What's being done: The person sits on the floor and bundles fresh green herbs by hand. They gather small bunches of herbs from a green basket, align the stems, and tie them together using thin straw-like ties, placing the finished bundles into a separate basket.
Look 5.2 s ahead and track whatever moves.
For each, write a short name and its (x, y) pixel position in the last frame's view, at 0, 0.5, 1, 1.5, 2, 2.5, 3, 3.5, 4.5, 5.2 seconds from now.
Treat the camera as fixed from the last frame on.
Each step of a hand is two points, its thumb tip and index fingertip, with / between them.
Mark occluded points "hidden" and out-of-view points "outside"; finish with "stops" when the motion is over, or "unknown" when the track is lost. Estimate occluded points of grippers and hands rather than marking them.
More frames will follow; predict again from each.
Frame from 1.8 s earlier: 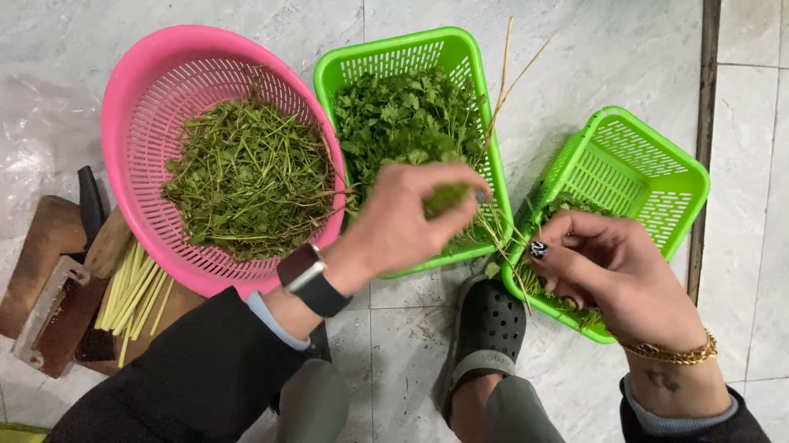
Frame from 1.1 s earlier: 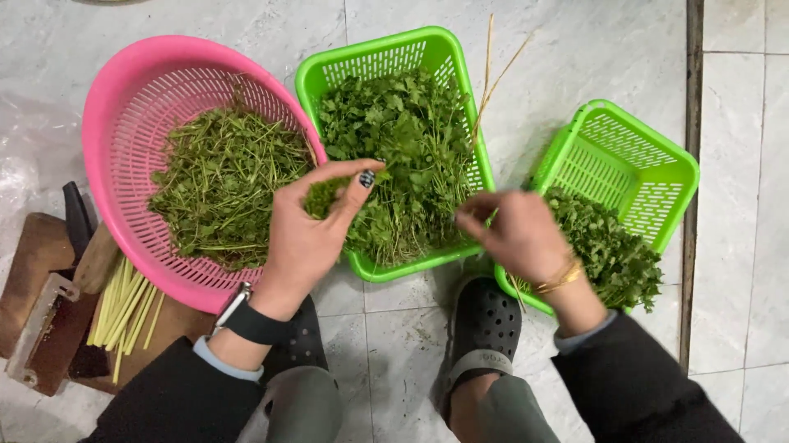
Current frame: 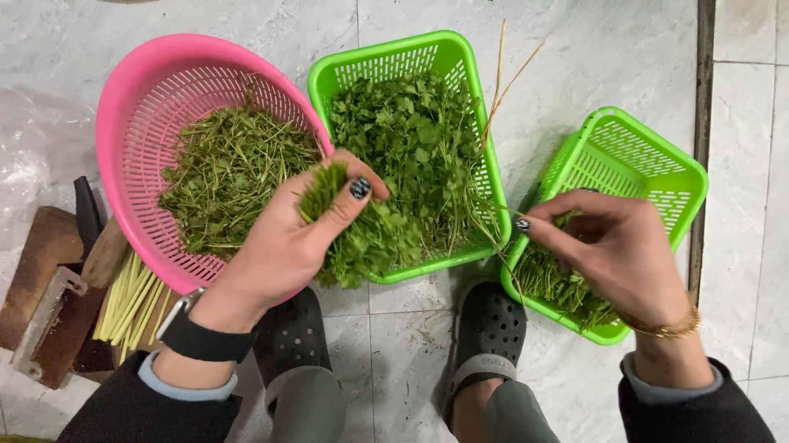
small bunch of green herbs: (355, 228) (380, 247) (398, 231) (388, 276) (376, 293) (349, 272) (337, 266) (329, 259) (338, 271) (356, 276)
single long-stemmed herb sprig: (475, 207) (484, 215) (472, 237) (440, 252) (434, 257) (423, 233) (414, 225) (411, 227) (400, 250) (409, 246)
left hand: (367, 191)/(384, 201) (400, 233)/(408, 226) (486, 278)/(498, 245) (415, 264)/(426, 251) (402, 264)/(415, 258) (355, 238)/(367, 233) (329, 223)/(340, 218) (315, 213)/(328, 210) (339, 219)/(355, 218) (363, 236)/(370, 233)
right hand: (525, 230)/(526, 227) (543, 231)/(542, 237) (509, 272)/(508, 272) (512, 198)/(511, 190) (458, 240)/(441, 223) (480, 233)/(474, 221) (485, 232)/(480, 220) (497, 245)/(490, 213) (448, 277)/(437, 265) (456, 242)/(444, 230)

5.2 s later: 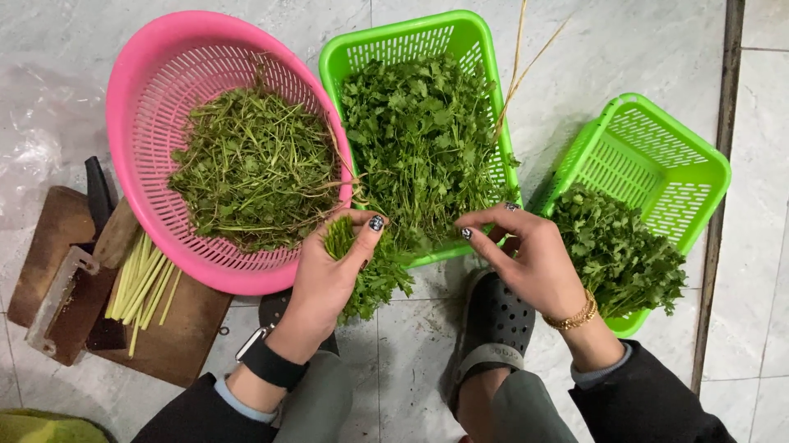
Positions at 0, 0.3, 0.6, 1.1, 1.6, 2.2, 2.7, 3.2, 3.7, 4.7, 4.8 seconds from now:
small bunch of green herbs: (365, 263) (364, 263) (365, 262) (361, 260) (359, 260) (355, 259) (353, 258) (351, 258) (352, 258) (371, 238) (380, 239)
left hand: (373, 222)/(380, 220) (367, 219)/(374, 219) (371, 221)/(377, 221) (367, 220)/(373, 219) (376, 224)/(375, 218) (371, 223)/(366, 216) (360, 219)/(354, 222) (356, 214)/(352, 222) (354, 214)/(352, 221) (385, 244)/(400, 225) (399, 260)/(420, 234)
right hand: (467, 231)/(456, 218) (450, 253)/(449, 248) (435, 241)/(434, 232) (443, 259)/(442, 259) (479, 227)/(476, 232) (490, 227)/(485, 232) (483, 240)/(480, 233) (487, 235)/(480, 232) (494, 226)/(487, 243) (496, 234)/(495, 261) (489, 237)/(488, 265)

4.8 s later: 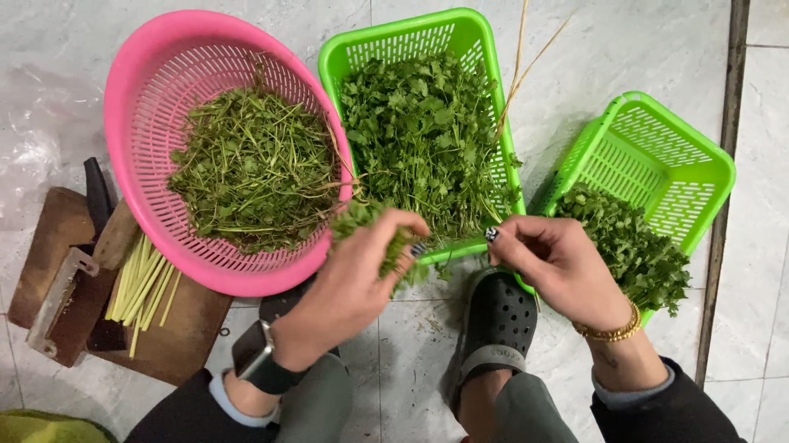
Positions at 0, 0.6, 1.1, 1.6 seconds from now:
small bunch of green herbs: (380, 240) (402, 276) (393, 293) (392, 291)
left hand: (399, 261)/(420, 235) (418, 273)/(434, 265) (408, 269)/(416, 263) (417, 277)/(419, 264)
right hand: (490, 238)/(489, 266) (474, 252)/(470, 279) (423, 195)/(402, 189) (404, 194)/(408, 190)

